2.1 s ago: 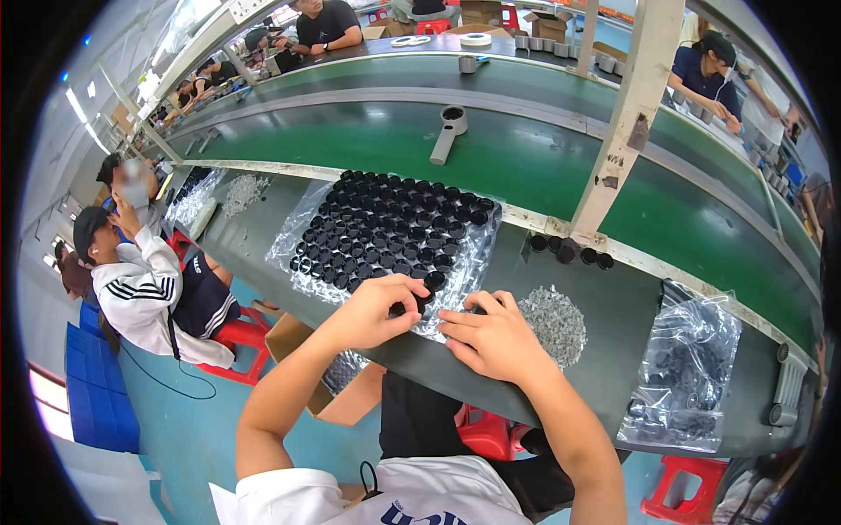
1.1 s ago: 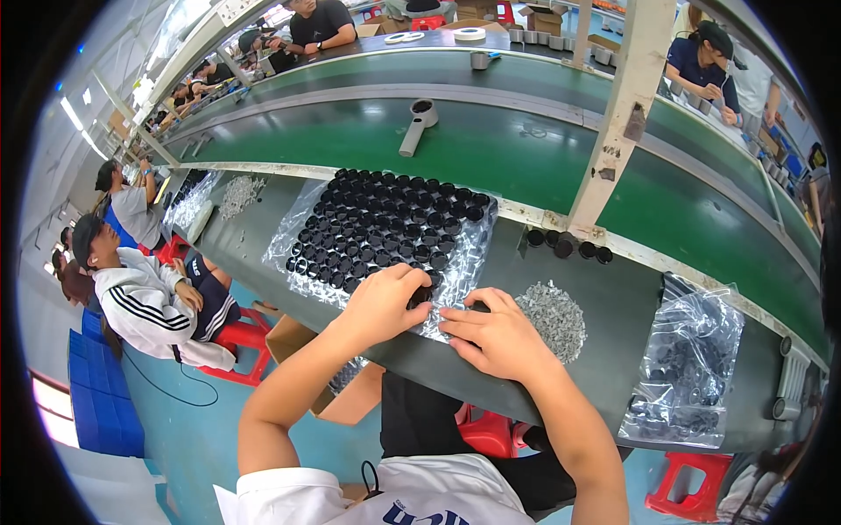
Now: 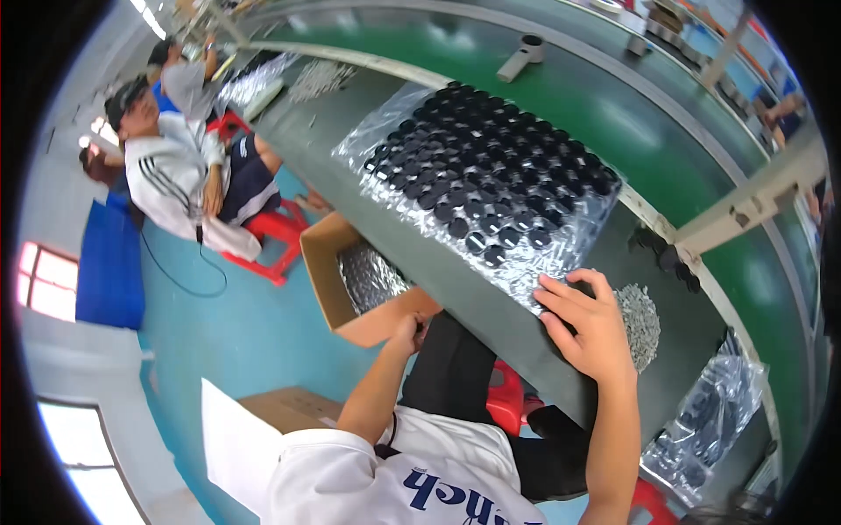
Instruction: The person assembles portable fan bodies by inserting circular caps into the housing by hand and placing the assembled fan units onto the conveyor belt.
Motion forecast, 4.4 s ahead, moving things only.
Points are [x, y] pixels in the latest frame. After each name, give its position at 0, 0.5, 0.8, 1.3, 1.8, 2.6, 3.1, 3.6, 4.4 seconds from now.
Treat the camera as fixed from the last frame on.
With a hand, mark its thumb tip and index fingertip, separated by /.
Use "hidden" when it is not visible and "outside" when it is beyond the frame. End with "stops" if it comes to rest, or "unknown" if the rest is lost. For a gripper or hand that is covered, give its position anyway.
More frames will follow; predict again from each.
black round cap: hidden hidden hidden hidden hidden hidden [375, 238] [632, 279] [659, 271]
handful of black round caps: [419, 328] hidden hidden hidden hidden hidden [370, 258] [604, 293] hidden
left hand: [425, 317]/[428, 317] [423, 377]/[425, 381] [429, 366]/[431, 364] [452, 340]/[442, 338] [471, 338]/[462, 337] [439, 355]/[438, 360] [357, 231]/[375, 223] [626, 249]/[635, 261] [661, 260]/[658, 268]
right hand: [557, 320]/[548, 298] [572, 308]/[566, 296] [571, 277]/[576, 281] [622, 271]/[633, 290] [701, 303]/[700, 320] [628, 257]/[636, 279] [583, 250]/[582, 267] [646, 289]/[653, 271] [673, 277]/[663, 273]

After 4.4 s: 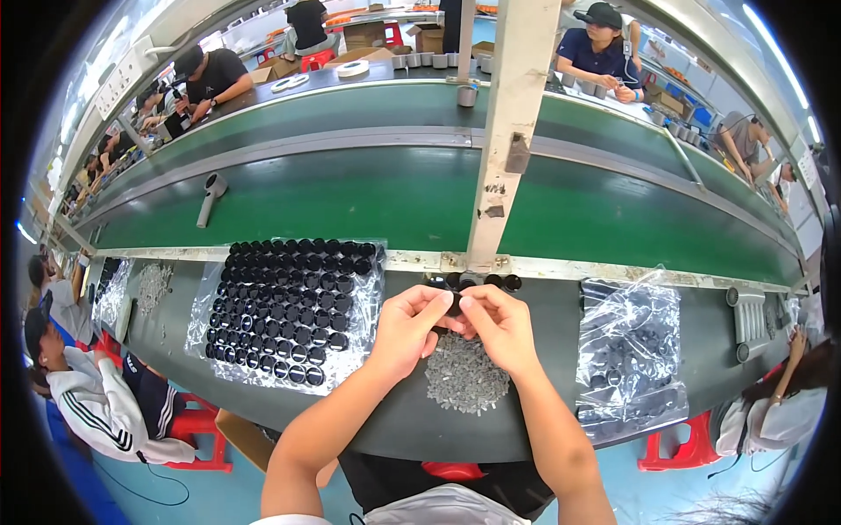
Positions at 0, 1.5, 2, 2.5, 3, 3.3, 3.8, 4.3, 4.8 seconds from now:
black round cap: [452, 303] [442, 321] [443, 319] [446, 317] [442, 326] [443, 322] [445, 315] [446, 311] [444, 319]
left hand: [445, 295]/[450, 301] [429, 307]/[436, 314] [431, 308]/[436, 310] [431, 310]/[435, 313] [431, 313]/[432, 315] [443, 322]/[440, 313] [430, 314]/[429, 305] [432, 314]/[431, 303] [437, 316]/[440, 305]
right hand: [468, 297]/[460, 299] [455, 317]/[441, 312] [453, 316]/[438, 306] [451, 314]/[440, 300] [449, 319]/[435, 307] [455, 310]/[443, 304] [460, 310]/[442, 297] [452, 316]/[446, 294] [452, 314]/[443, 301]

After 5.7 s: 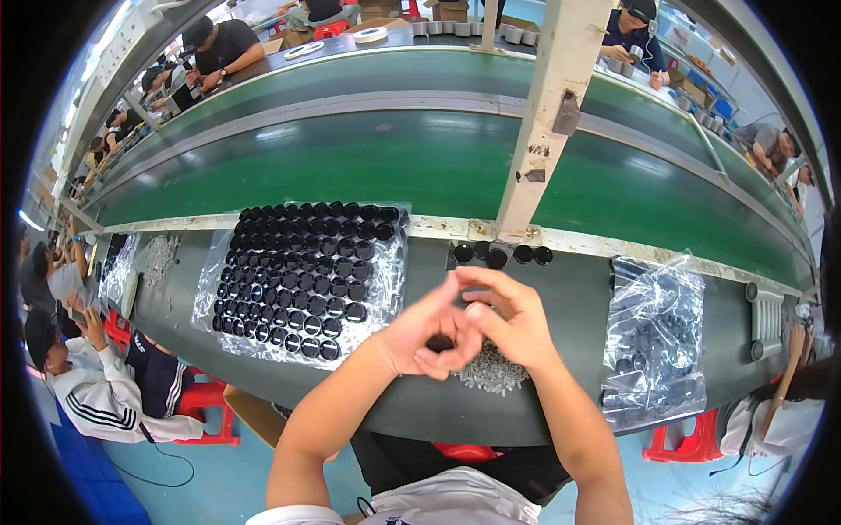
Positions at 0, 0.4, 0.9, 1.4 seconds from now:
handful of black round caps: [440, 344] [431, 324] [416, 321] [439, 312]
left hand: [443, 268]/[463, 355] [456, 287]/[459, 323] [422, 337]/[414, 307] [460, 310]/[460, 277]
right hand: [471, 304]/[462, 274] [484, 286]/[470, 279] [486, 280]/[478, 276] [475, 296]/[467, 276]

